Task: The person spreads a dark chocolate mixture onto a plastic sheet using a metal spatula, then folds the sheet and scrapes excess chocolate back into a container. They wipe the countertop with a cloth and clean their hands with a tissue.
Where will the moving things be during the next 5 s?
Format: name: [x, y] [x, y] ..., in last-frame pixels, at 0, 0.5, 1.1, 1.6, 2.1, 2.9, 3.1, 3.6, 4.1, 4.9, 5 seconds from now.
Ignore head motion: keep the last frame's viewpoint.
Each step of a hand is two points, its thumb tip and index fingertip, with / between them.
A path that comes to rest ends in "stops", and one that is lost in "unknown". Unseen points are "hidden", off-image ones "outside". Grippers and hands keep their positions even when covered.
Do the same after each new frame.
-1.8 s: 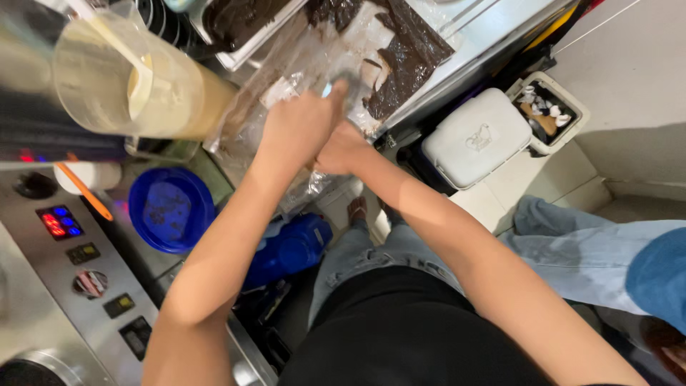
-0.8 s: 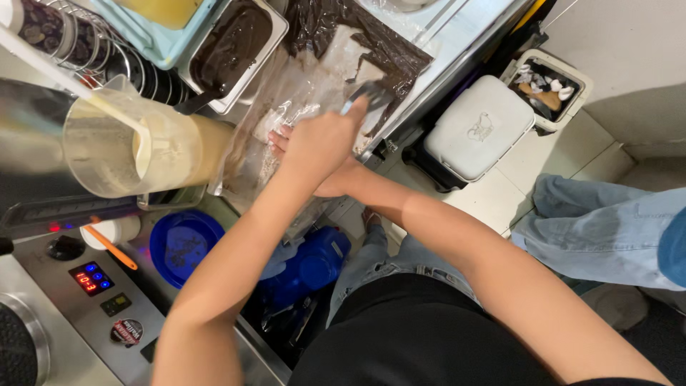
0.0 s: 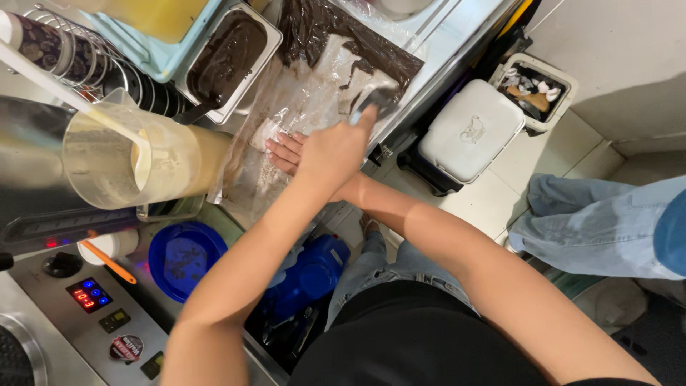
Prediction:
metal spatula: [372, 104] [335, 138] [372, 146] [369, 112] [385, 112] [388, 109] [360, 149] [348, 132] [329, 131] [320, 112] [305, 150]
clear plastic sheet with chocolate: [316, 102] [303, 113] [298, 131] [301, 137] [304, 134] [302, 136] [299, 137] [300, 129] [298, 130] [298, 140] [301, 159]
left hand: [355, 136]/[364, 111] [333, 160]/[329, 140] [358, 174]/[365, 154] [365, 147]/[363, 122] [376, 146]/[377, 126] [389, 139]/[385, 117] [363, 183]/[358, 158] [342, 155]/[344, 135] [322, 159]/[322, 139] [312, 138]/[312, 116] [305, 183]/[299, 147]
right hand: [292, 183]/[270, 155] [300, 198]/[286, 165] [298, 210]/[274, 187] [308, 210]/[279, 188] [308, 210]/[284, 188] [313, 211]/[287, 192] [308, 198]/[280, 182] [310, 215]/[280, 195] [313, 207]/[304, 194] [324, 231]/[302, 218] [337, 248]/[312, 228]

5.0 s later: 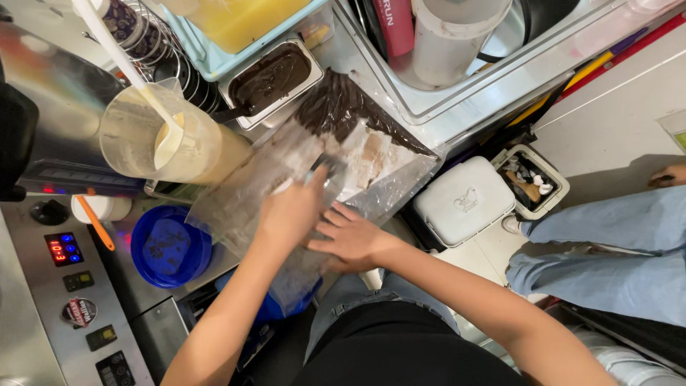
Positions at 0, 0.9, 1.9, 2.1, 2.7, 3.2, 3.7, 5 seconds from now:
metal spatula: [324, 168] [301, 164] [308, 140] [289, 156] [296, 157] [304, 130] [326, 149] [376, 132]
clear plastic sheet with chocolate: [316, 177] [325, 179] [345, 182] [347, 183] [347, 185] [348, 185] [352, 184] [328, 153]
left hand: [315, 197]/[319, 164] [295, 184]/[297, 164] [299, 156]/[299, 143] [284, 178]/[287, 158] [290, 170]/[290, 160] [302, 147]/[300, 142] [315, 155]/[314, 149] [366, 162]/[366, 146]
right hand: [326, 267]/[307, 242] [301, 234]/[299, 208] [300, 234]/[301, 208] [297, 231]/[294, 200] [296, 236]/[289, 199] [298, 237]/[290, 199] [299, 236]/[291, 195] [320, 208]/[310, 168]

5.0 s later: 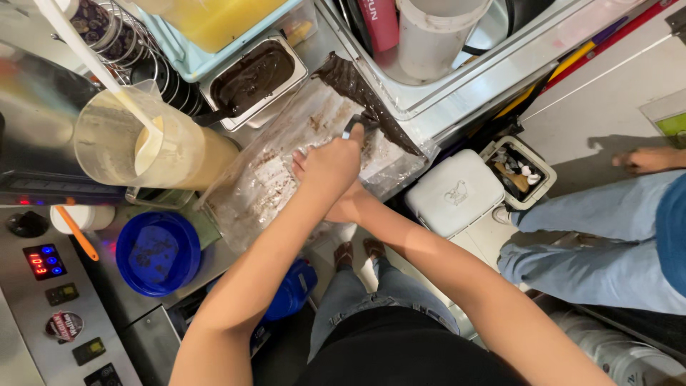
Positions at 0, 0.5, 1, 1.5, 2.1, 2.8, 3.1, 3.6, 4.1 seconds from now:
metal spatula: [358, 125] [362, 123] [363, 136] [384, 150] [402, 148] [396, 157] [395, 161] [391, 158] [394, 187]
clear plastic sheet with chocolate: [311, 148] [305, 143] [307, 148] [311, 159] [310, 165] [304, 158] [298, 161] [303, 167] [292, 166]
left hand: [349, 156]/[349, 140] [354, 156]/[354, 130] [362, 167]/[358, 138] [395, 177]/[382, 159] [415, 171]/[398, 154] [409, 182]/[387, 159] [410, 186]/[386, 161] [407, 178]/[387, 163] [417, 210]/[395, 190]
right hand: [305, 204]/[293, 163] [304, 195]/[290, 162] [374, 197]/[360, 168] [423, 178]/[400, 156] [413, 177]/[400, 165] [406, 178]/[395, 165] [404, 178]/[394, 167] [404, 174]/[396, 167] [411, 194]/[404, 189]

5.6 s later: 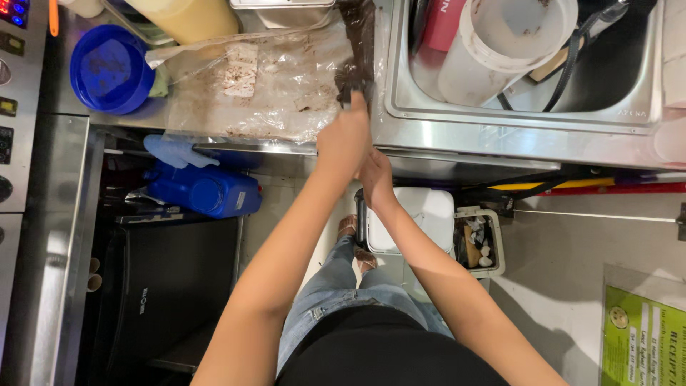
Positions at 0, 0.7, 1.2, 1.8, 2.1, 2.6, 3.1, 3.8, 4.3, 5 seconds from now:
metal spatula: [352, 99] [348, 75] [353, 80] [329, 92] [330, 113] [334, 83] [339, 74] [329, 79] [322, 61] [300, 36]
left hand: [359, 128]/[350, 100] [350, 103]/[347, 84] [349, 108]/[345, 93] [325, 115]/[325, 102] [324, 141]/[320, 119] [325, 112]/[326, 94] [331, 100]/[333, 87] [316, 100]/[321, 86] [311, 88]/[317, 70] [292, 59]/[295, 53]
right hand: [360, 151]/[348, 151] [353, 144]/[343, 152] [356, 143]/[342, 149] [356, 145]/[342, 152] [347, 143]/[334, 146] [333, 146]/[325, 158] [331, 140]/[324, 157] [335, 140]/[324, 154] [326, 146]/[319, 154] [334, 146]/[325, 175]

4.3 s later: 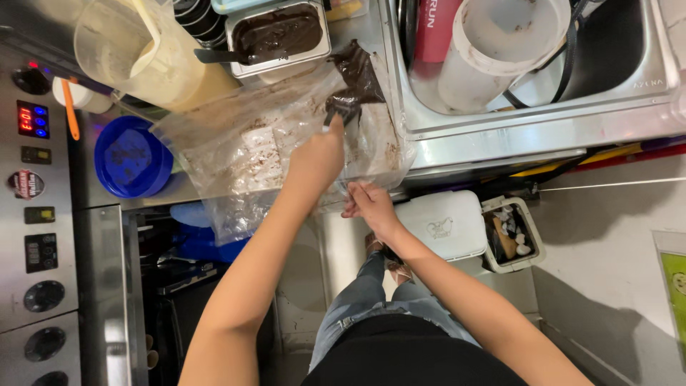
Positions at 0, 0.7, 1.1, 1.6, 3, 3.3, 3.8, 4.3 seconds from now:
metal spatula: [340, 113] [314, 95] [302, 116] [313, 79] [348, 112] [335, 143] [338, 122] [342, 152]
clear plastic sheet with chocolate: [289, 142] [301, 140] [294, 133] [294, 135] [277, 144] [258, 148] [259, 147] [260, 153]
left hand: [334, 140]/[335, 121] [312, 118]/[311, 110] [297, 133]/[296, 118] [306, 103]/[304, 88] [343, 139]/[342, 113] [333, 178]/[331, 155] [337, 158]/[332, 134] [341, 173]/[335, 154]
right hand: [354, 187]/[348, 195] [364, 187]/[362, 216] [297, 185]/[298, 141] [299, 192]/[295, 147] [320, 189]/[306, 154] [307, 197]/[292, 158] [293, 209]/[288, 158] [294, 207]/[289, 160]

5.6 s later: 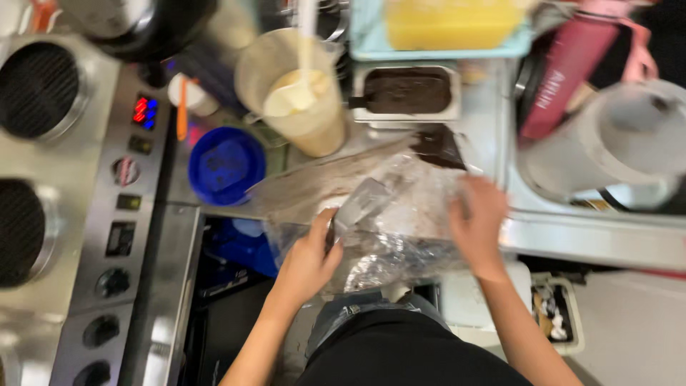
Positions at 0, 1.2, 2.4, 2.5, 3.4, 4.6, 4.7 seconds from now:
clear plastic sheet with chocolate: [375, 206] [394, 214] [562, 208] [558, 199] [541, 177] [501, 178] [503, 176]
left hand: [341, 243]/[330, 209] outside [477, 154]/[483, 152] [476, 146]/[480, 146] [469, 115]/[474, 112] [462, 99]/[475, 100] [461, 98]/[474, 99]
right hand: [455, 203]/[463, 182] [485, 171]/[487, 172] [543, 79]/[542, 81] [533, 82]/[527, 69] [496, 94]/[499, 100] [467, 88]/[464, 95] [469, 87]/[463, 90]

